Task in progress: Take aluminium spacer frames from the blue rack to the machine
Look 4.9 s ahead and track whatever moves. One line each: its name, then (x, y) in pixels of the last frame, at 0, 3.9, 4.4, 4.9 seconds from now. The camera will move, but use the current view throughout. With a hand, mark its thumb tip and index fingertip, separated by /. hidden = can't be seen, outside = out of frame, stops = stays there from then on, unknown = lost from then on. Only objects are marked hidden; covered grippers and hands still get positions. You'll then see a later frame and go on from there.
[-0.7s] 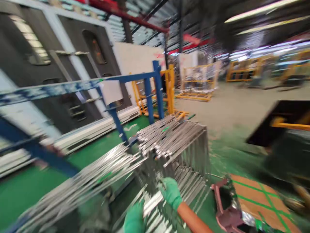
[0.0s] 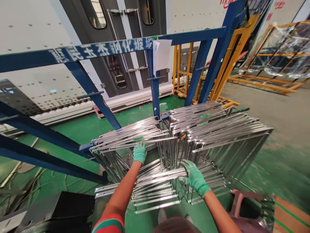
left hand: (144, 150)/(144, 142) (151, 141)/(149, 136) (153, 137)/(153, 131) (154, 139)/(152, 134)
right hand: (179, 175)/(180, 162) (180, 172)/(174, 162) stops

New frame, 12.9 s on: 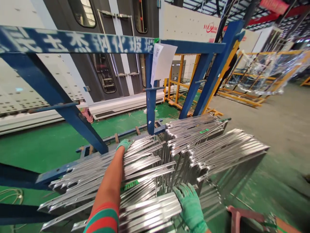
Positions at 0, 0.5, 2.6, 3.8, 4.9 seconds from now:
small bundle of aluminium spacer frames: (133, 217) (131, 185) (231, 150) stops
large bundle of aluminium spacer frames: (229, 151) (229, 151) (277, 185) (280, 187) (284, 189)
stack of aluminium spacer frames with green label: (110, 176) (246, 137) stops
left hand: (134, 139)/(130, 142) (139, 169)/(140, 155) (210, 182)/(210, 169) (239, 194)/(231, 194) (228, 197)/(226, 195)
right hand: (177, 209)/(171, 187) (155, 186)/(154, 167) (254, 186)/(250, 195) unknown

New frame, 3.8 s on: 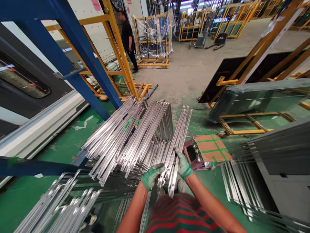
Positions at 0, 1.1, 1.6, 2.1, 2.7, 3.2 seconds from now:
left hand: (165, 169)/(165, 165) (163, 174)/(163, 170) (167, 164)/(169, 169) (149, 165)/(139, 162) (158, 172)/(159, 166) (140, 164)/(137, 155)

